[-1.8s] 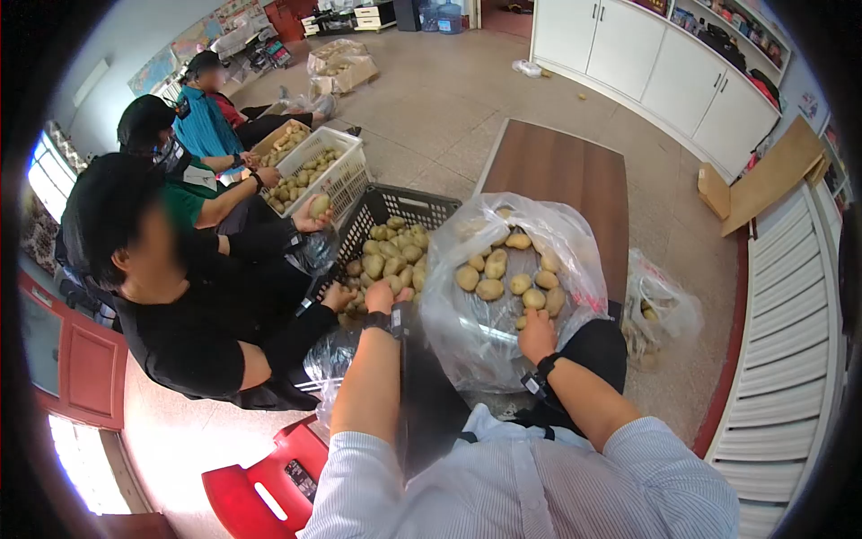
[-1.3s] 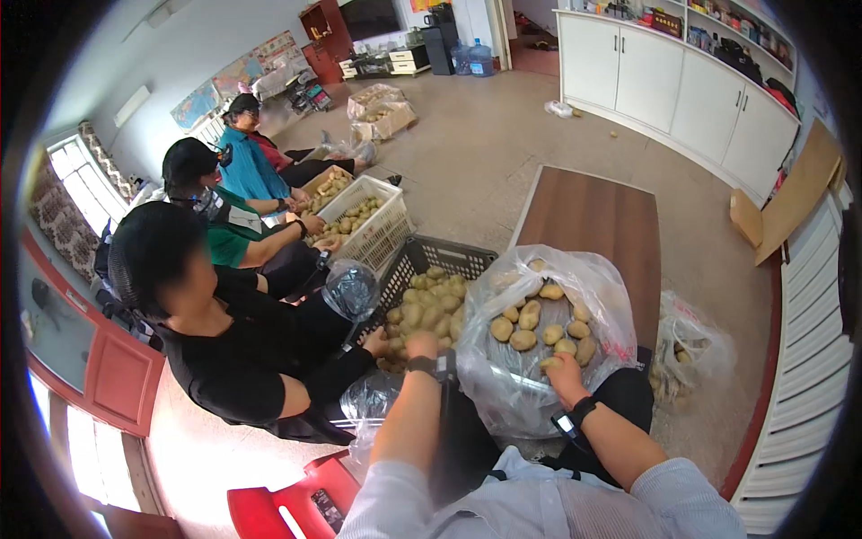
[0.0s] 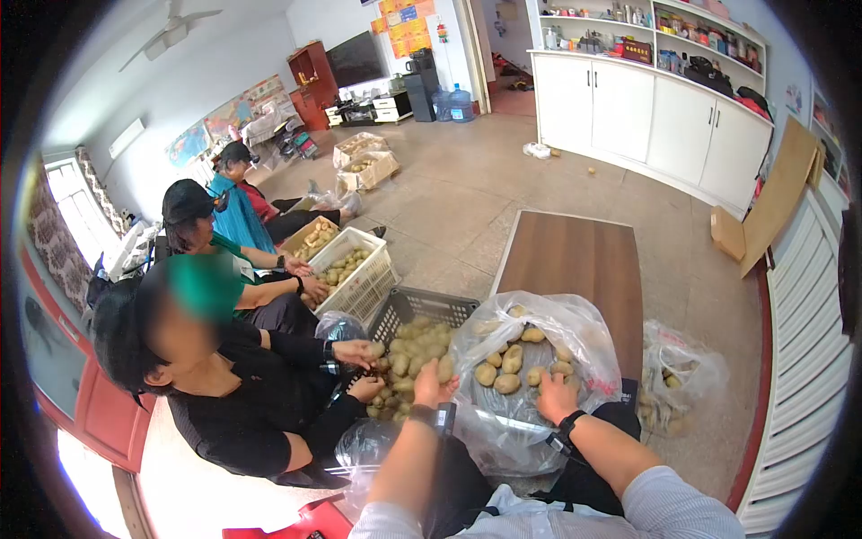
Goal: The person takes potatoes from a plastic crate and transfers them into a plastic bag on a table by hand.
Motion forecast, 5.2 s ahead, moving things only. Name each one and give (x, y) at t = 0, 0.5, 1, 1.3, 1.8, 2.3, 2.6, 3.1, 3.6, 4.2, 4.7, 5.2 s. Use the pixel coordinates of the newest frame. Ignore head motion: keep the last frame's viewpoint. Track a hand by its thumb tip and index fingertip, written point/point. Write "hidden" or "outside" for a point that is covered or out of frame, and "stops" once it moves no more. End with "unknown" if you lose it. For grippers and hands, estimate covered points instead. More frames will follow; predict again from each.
small yellow potato: (446, 368) (432, 389) hidden hidden hidden hidden hidden hidden hidden hidden hidden hidden
oval yellow potato: hidden (552, 385) (537, 394) (531, 399) (494, 384) (455, 369) (436, 371) (431, 383) hidden hidden hidden hidden
rounded yellow potato: (536, 376) (536, 376) (536, 376) (536, 376) (536, 376) (535, 377) (535, 378) (535, 395) (534, 395) (516, 389) (481, 387) (452, 372)
left hand: (434, 360)/(444, 361) (425, 372)/(422, 377) (431, 394)/(416, 391) (435, 367)/(442, 367) (491, 367)/(499, 374) (445, 356)/(454, 359) (422, 359)/(432, 361) (436, 380)/(421, 379) (435, 389)/(421, 391) (463, 370)/(467, 373) (482, 375)/(485, 377) (444, 359)/(452, 363)
right hand: (541, 395)/(545, 376) (543, 403)/(543, 392) (535, 399)/(542, 390) (533, 390)/(530, 397) (500, 372)/(498, 378) (530, 394)/(529, 376) (537, 394)/(532, 382) (539, 405)/(538, 393) (534, 401)/(539, 392) (513, 395)/(518, 395) (492, 391)/(495, 385) (555, 392)/(562, 374)

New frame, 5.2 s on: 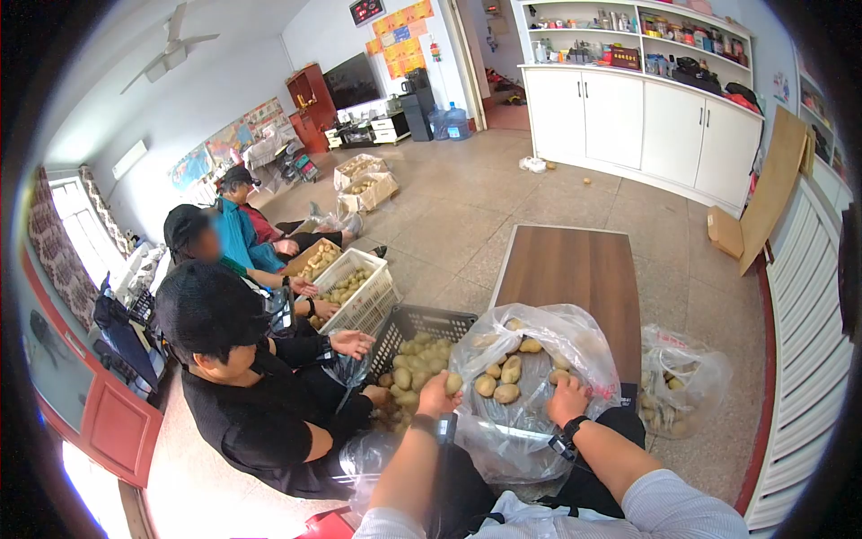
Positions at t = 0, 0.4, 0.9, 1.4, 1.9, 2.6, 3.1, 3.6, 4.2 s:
rounded yellow potato: (453, 384) (429, 385) hidden hidden hidden hidden hidden hidden hidden
long brownish potato: hidden hidden hidden (544, 398) (538, 402) (530, 410) (523, 414) (493, 397) (459, 380)
left hand: (443, 371)/(452, 375) (423, 378)/(427, 378) (437, 399)/(424, 401) (434, 399)/(419, 405) (434, 400)/(417, 404) (442, 380)/(445, 381) (455, 383)/(458, 385) (473, 387)/(475, 387) (446, 373)/(453, 374)
right hand: (553, 399)/(559, 382) (557, 402)/(562, 388) (547, 410)/(552, 396) (539, 408)/(546, 393) (534, 409)/(540, 397) (525, 409)/(531, 416) (525, 406)/(525, 412) (500, 391)/(500, 390) (515, 404)/(516, 398)

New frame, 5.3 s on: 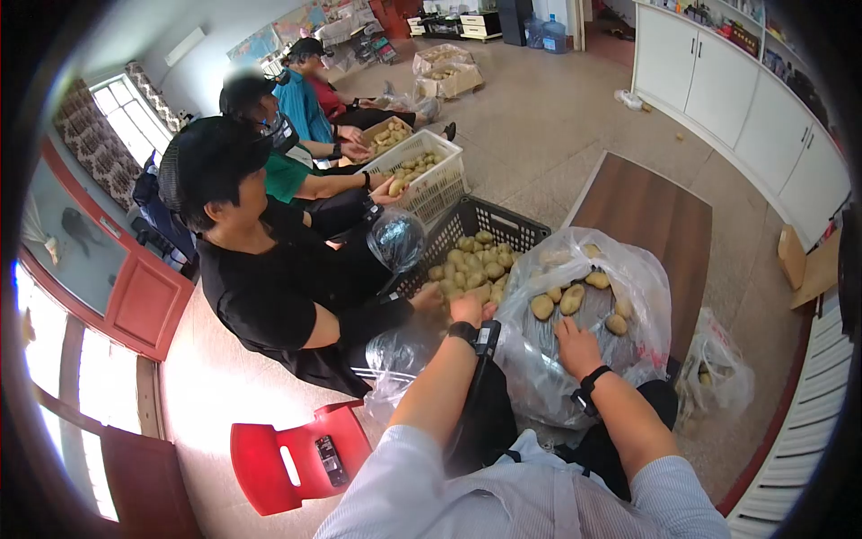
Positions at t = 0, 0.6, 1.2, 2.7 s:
plump tan potato: (563, 326) (566, 342) (572, 341) hidden
left hand: (488, 297)/(485, 291) (486, 308)/(475, 303) (509, 295)/(511, 297) (502, 289)/(504, 292)
right hand: (567, 341)/(563, 326) (572, 357)/(573, 344) (569, 345)/(577, 331) (567, 386)/(568, 384)

